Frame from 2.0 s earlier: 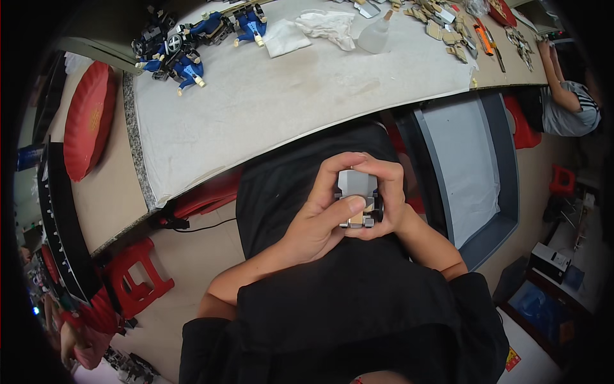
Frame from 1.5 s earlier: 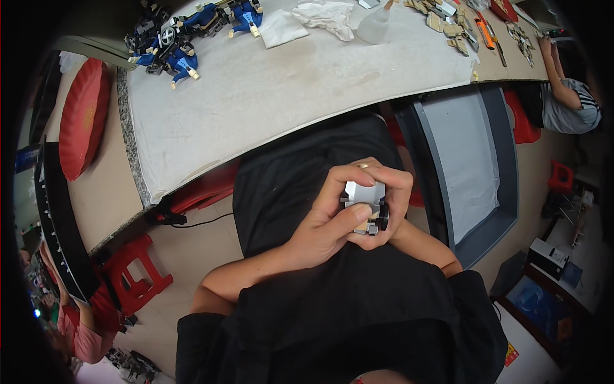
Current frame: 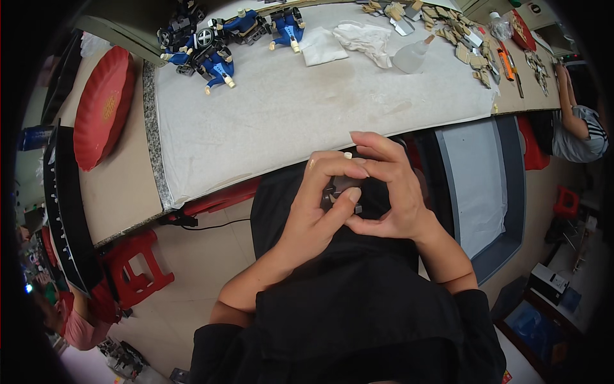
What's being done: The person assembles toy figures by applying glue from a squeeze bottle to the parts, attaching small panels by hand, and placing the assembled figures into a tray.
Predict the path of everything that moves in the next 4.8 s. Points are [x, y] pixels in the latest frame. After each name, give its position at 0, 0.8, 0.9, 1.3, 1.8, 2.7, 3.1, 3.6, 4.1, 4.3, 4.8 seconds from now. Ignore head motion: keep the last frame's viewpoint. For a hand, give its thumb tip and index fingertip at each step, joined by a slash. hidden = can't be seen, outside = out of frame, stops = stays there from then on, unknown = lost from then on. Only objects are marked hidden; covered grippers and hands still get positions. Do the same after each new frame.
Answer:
blue toy figure on wheeled base: [343, 195] [343, 228] [345, 228] [334, 231] [333, 235] [335, 231] [348, 216] [356, 206] [345, 210] [342, 213] [339, 246]
left hand: [354, 195]/[359, 170] [345, 225]/[354, 194] [345, 226]/[354, 196] [336, 236]/[349, 206] [339, 235]/[349, 205] [338, 230]/[349, 205] [345, 246]/[349, 189] [343, 230]/[339, 203] [309, 203]/[311, 182] [350, 248]/[329, 175] [348, 274]/[363, 219]
right hand: [345, 209]/[356, 160] [352, 242]/[355, 205] [352, 242]/[355, 205] [339, 249]/[339, 212] [339, 253]/[341, 215] [336, 246]/[340, 210] [351, 240]/[363, 196] [362, 227]/[366, 187] [349, 233]/[363, 191] [349, 233]/[369, 192] [352, 252]/[357, 226]

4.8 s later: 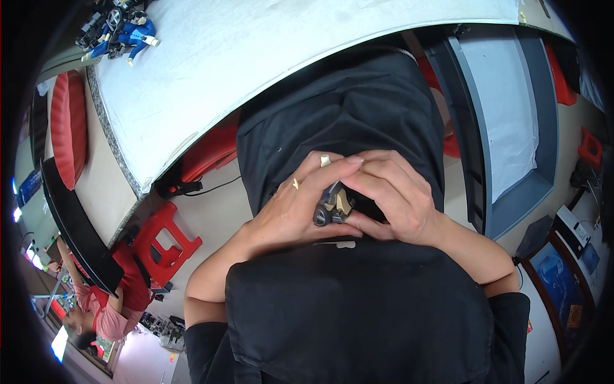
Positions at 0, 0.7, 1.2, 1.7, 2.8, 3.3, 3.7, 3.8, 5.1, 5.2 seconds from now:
blue toy figure on wheeled base: [333, 200] [331, 203] [330, 199] [333, 193] [328, 159] [323, 155] [318, 169] [319, 172] [329, 190] [340, 187]
left hand: [353, 230]/[359, 161] [354, 226]/[356, 163] [354, 223]/[355, 156] [351, 222]/[358, 147] [308, 157]/[334, 122] [330, 165]/[331, 118] [347, 194]/[321, 113] [345, 202]/[332, 120] [342, 209]/[339, 148] [354, 207]/[354, 147]
right hand: [352, 205]/[350, 172] [348, 210]/[344, 175] [344, 208]/[343, 167] [346, 200]/[347, 161] [344, 181]/[327, 131] [347, 168]/[332, 126] [343, 177]/[329, 133] [345, 181]/[332, 138] [343, 197]/[333, 161] [353, 198]/[348, 163]

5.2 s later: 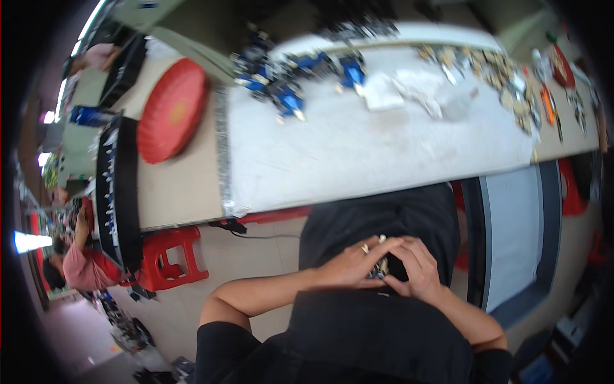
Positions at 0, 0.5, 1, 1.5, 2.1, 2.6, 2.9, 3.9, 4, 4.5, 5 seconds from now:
blue toy figure on wheeled base: [379, 266] [387, 242] [391, 249] [453, 230] [509, 175] [514, 171] [516, 169] hidden hidden hidden hidden
blue toy figure on wheeled base: [351, 71] [351, 71] [351, 71] [351, 71] [351, 71] [351, 71] [351, 71] [357, 125] [349, 125] [369, 130] [353, 116]
translucent glue squeeze bottle: [457, 106] [457, 106] [457, 106] [457, 106] [457, 106] [457, 106] [457, 106] [461, 100] [466, 110] [486, 148] [472, 153]
left hand: [382, 284]/[396, 240] [387, 269]/[409, 210] [392, 275]/[409, 217] [451, 257]/[459, 195] [448, 233]/[451, 210] [406, 226]/[416, 189] [350, 130]/[365, 97] [359, 142]/[360, 111] [357, 150]/[351, 108] [370, 153]/[377, 116] [351, 140]/[352, 100]
right hand: [386, 276]/[392, 249] [395, 258]/[406, 221] [395, 265]/[407, 231] [452, 257]/[482, 221] [503, 179]/[514, 170] [497, 161]/[499, 154] [515, 167]/[519, 159] [455, 106]/[465, 89] [459, 116]/[471, 99] [486, 149]/[495, 130] [459, 160]/[475, 147]

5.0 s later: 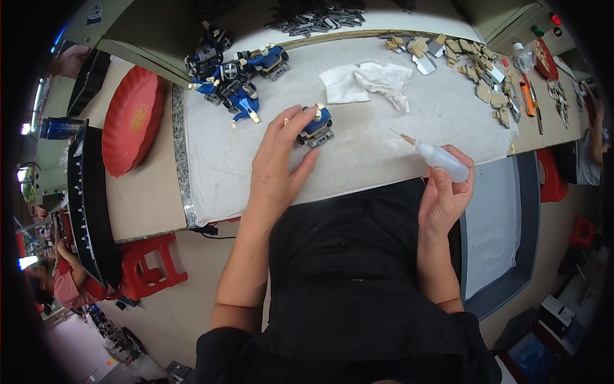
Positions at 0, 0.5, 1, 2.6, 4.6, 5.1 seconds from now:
translucent glue squeeze bottle: [443, 162] [383, 182] [377, 182] [382, 181] [376, 184] [376, 185]
left hand: [314, 149]/[313, 111] [318, 157]/[333, 125] stops
right hand: [430, 167]/[448, 153] [364, 192]/[389, 173] [358, 192]/[382, 173] [363, 191]/[388, 172] [357, 194]/[381, 176] [357, 194]/[379, 177]

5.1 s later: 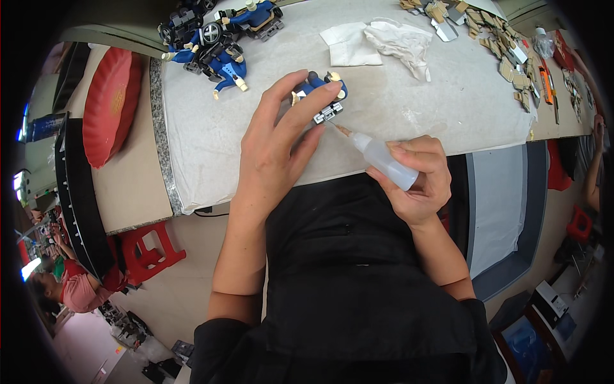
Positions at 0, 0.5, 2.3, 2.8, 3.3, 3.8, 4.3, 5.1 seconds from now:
blue toy figure on wheeled base: [321, 96] [321, 96] hidden [319, 98] [319, 98] [329, 112] [299, 107] [347, 108]
translucent glue squeeze bottle: [387, 161] [386, 162] [390, 158] [394, 163] [433, 137] [413, 71] stops
right hand: [364, 171]/[393, 152] [367, 167]/[391, 151] [368, 164]/[398, 147] [367, 170]/[400, 150] [409, 142]/[449, 129] [441, 55]/[462, 43] [416, 16]/[426, 11] [373, 128]/[373, 117]

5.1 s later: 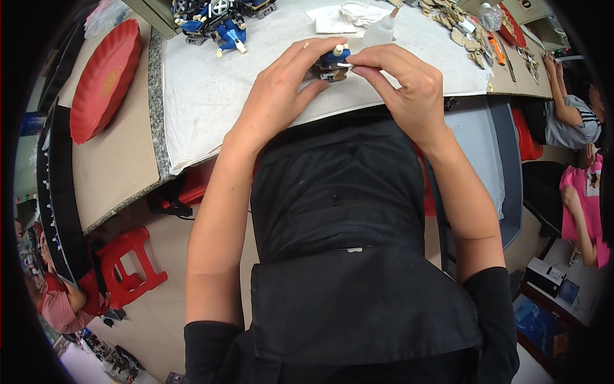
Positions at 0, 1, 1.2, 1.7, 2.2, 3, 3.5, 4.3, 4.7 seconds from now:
blue toy figure on wheeled base: [332, 61] [331, 60] [332, 61] [331, 60] [331, 61] [331, 62] [327, 59] [369, 168] [358, 177]
small silver and tan panel: [342, 69] [335, 72] [337, 71] [336, 71] [337, 71] [336, 68] [330, 64] [374, 161] [359, 168]
left hand: [324, 84]/[340, 43] [328, 80]/[342, 42] [327, 80]/[340, 42] [327, 80]/[341, 42] [328, 79]/[340, 40] [340, 73]/[339, 43] [333, 73]/[332, 46] [376, 166]/[374, 144] [364, 177]/[365, 154]
right hand: [357, 67]/[356, 56] [349, 69]/[344, 59] [350, 68]/[345, 58] [350, 68]/[344, 59] [351, 69]/[345, 60] [350, 68]/[344, 59] [358, 71]/[341, 56] [367, 190]/[387, 145] [360, 198]/[368, 155]

